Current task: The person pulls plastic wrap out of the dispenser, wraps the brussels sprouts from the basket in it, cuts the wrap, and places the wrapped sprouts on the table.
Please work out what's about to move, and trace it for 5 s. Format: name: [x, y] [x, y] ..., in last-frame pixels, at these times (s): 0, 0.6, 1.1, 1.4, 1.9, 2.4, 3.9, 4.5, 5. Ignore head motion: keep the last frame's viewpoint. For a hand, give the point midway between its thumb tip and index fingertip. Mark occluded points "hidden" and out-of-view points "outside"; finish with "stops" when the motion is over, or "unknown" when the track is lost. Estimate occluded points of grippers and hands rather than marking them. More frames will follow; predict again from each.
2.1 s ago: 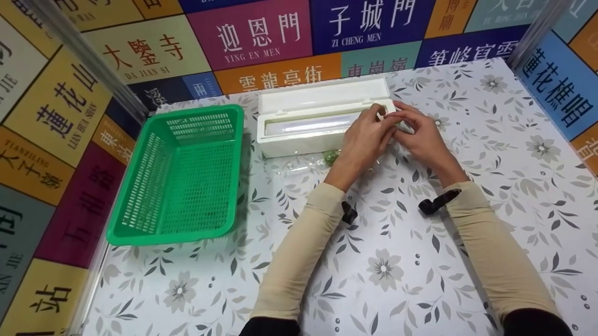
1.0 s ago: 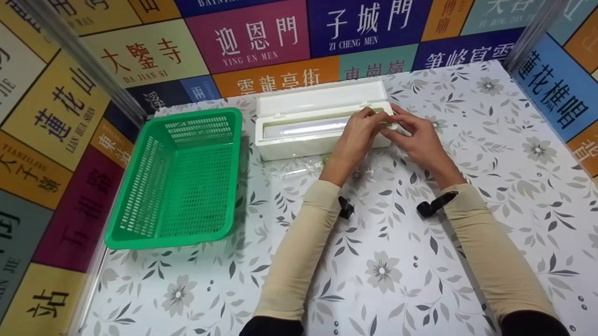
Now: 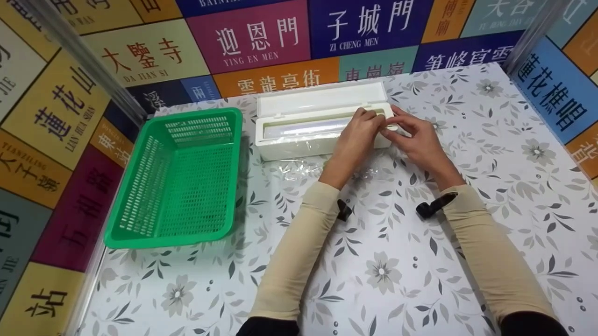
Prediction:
left hand: [386, 123] [385, 122] [378, 124] [375, 123] [373, 125] [372, 126] [333, 130] [328, 129] [321, 129]

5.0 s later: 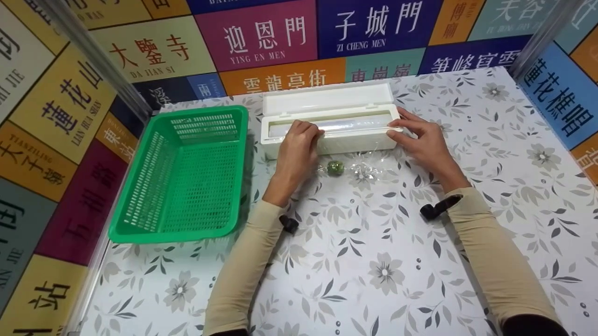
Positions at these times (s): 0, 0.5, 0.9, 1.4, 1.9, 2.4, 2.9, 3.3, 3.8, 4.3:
left hand: [327, 129] [318, 131] [315, 131] [314, 130] [309, 131] [302, 132] [306, 133] [304, 132] [303, 133] [300, 134]

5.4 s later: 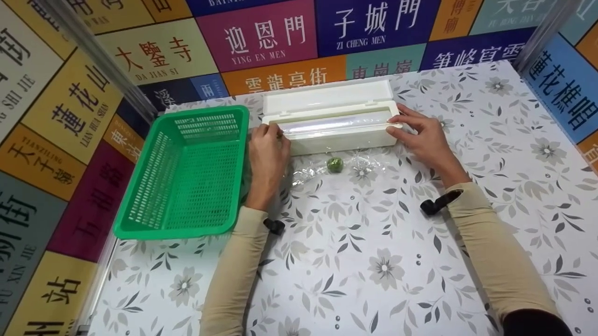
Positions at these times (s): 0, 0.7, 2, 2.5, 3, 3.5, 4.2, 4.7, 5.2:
left hand: [287, 131] [283, 132] [286, 132] [284, 140] [284, 143] [290, 156] [297, 177] [296, 184] [298, 172]
right hand: [395, 123] [395, 123] [395, 115] [394, 122] [395, 131] [399, 149] [402, 166] [401, 167] [398, 148]

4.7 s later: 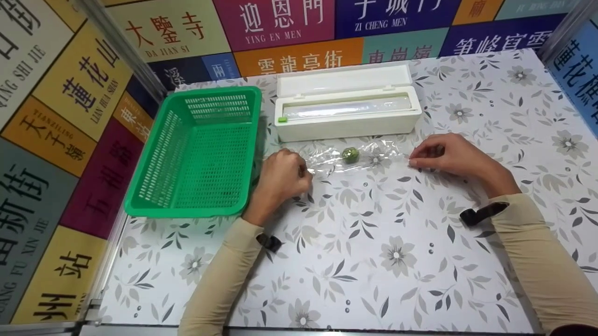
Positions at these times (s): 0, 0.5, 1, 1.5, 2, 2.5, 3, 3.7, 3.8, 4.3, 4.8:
brussels sprout: [350, 155] [350, 155] [350, 155] [349, 153] [350, 151] [350, 160] [358, 171] [351, 174] stops
sheet of clear plastic wrap: [355, 156] [354, 157] [338, 157] [349, 155] [350, 154] [364, 174] [365, 179] [354, 181] [355, 184] [350, 178] [347, 170]
left hand: [309, 168] [311, 157] [313, 146] [352, 149] [354, 149] [349, 151] [340, 154] [349, 167] [351, 172] stops
right hand: [417, 155] [415, 135] [363, 149] [357, 149] [356, 152] [358, 158] [364, 170] [356, 172] [356, 171] [365, 177] [362, 175]

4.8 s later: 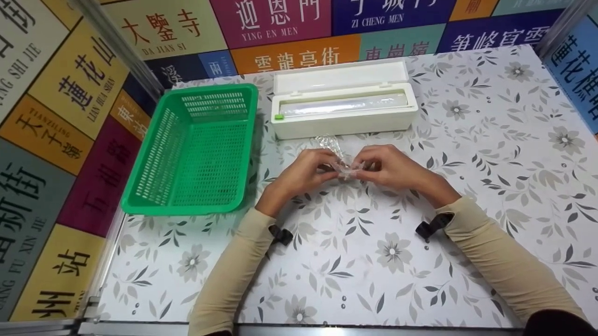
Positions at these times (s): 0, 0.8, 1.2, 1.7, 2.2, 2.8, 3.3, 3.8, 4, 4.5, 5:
right hand: [358, 172] [355, 169] [357, 172] [355, 173] [358, 169] [356, 166] [354, 167] [355, 161] stops

